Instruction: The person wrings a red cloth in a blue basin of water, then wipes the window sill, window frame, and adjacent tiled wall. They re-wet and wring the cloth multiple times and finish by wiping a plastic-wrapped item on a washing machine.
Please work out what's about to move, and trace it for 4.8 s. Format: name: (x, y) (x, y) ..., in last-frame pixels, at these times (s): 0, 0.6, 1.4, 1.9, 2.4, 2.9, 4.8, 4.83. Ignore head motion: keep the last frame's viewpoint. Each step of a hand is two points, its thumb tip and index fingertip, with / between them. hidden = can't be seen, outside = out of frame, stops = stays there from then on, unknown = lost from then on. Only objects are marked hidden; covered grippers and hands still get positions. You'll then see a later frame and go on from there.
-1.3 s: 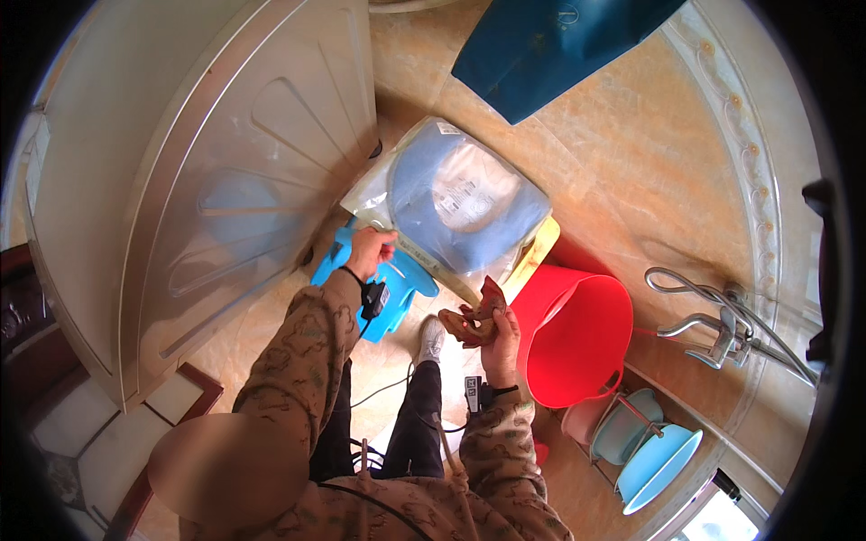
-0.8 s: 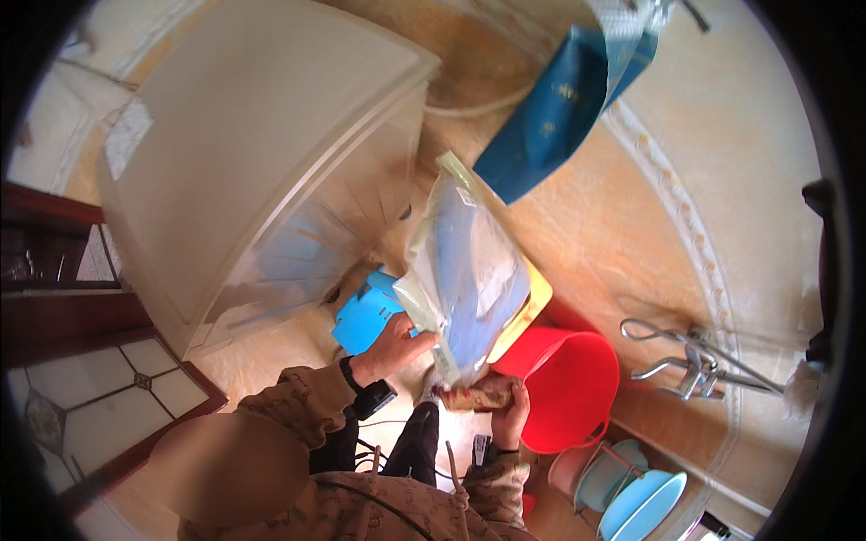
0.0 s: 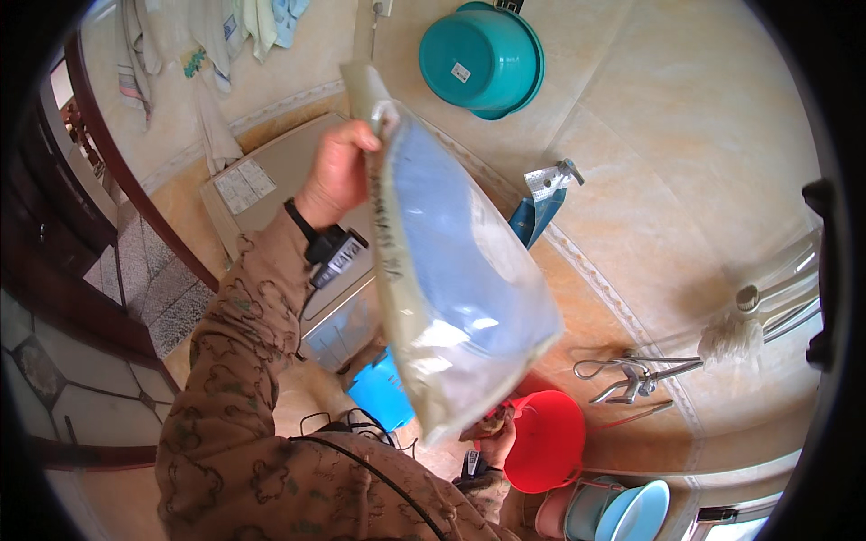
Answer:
plastic-wrapped blue toilet seat cover: (453, 264) (347, 231) (325, 221) (337, 224) (333, 230) (330, 235) (333, 225) (334, 224)
red cloth: (487, 423) (442, 419) (292, 255) (317, 245) (267, 173) (260, 206) (298, 160) (308, 159)
left hand: (363, 141)/(385, 129) (264, 198)/(264, 190) (275, 248)/(281, 232) (317, 267)/(337, 246) (271, 163)/(274, 165) (258, 209)/(263, 207) (308, 147)/(312, 147) (319, 146)/(323, 146)
right hand: (511, 416)/(505, 407) (471, 405)/(464, 392) (332, 265)/(339, 249) (342, 285)/(354, 263) (347, 290)/(358, 268) stops

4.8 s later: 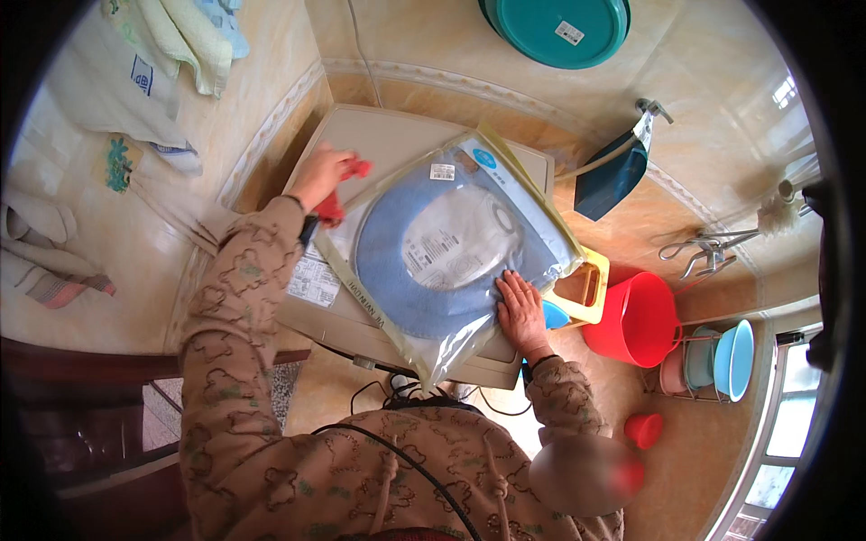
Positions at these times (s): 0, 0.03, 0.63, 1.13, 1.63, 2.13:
red cloth: (337, 189) (352, 182) (306, 266) (332, 255) (329, 264) (323, 272)
left hand: (341, 168)/(342, 164) (358, 160)/(359, 157) (307, 264)/(304, 262) (328, 254)/(332, 244) (326, 248)/(335, 247) (319, 252)/(330, 247)
right hand: (502, 305)/(501, 279) (502, 305)/(501, 279) (510, 303)/(505, 281) (513, 301)/(507, 279) (516, 292)/(510, 272) (344, 279)/(336, 254)

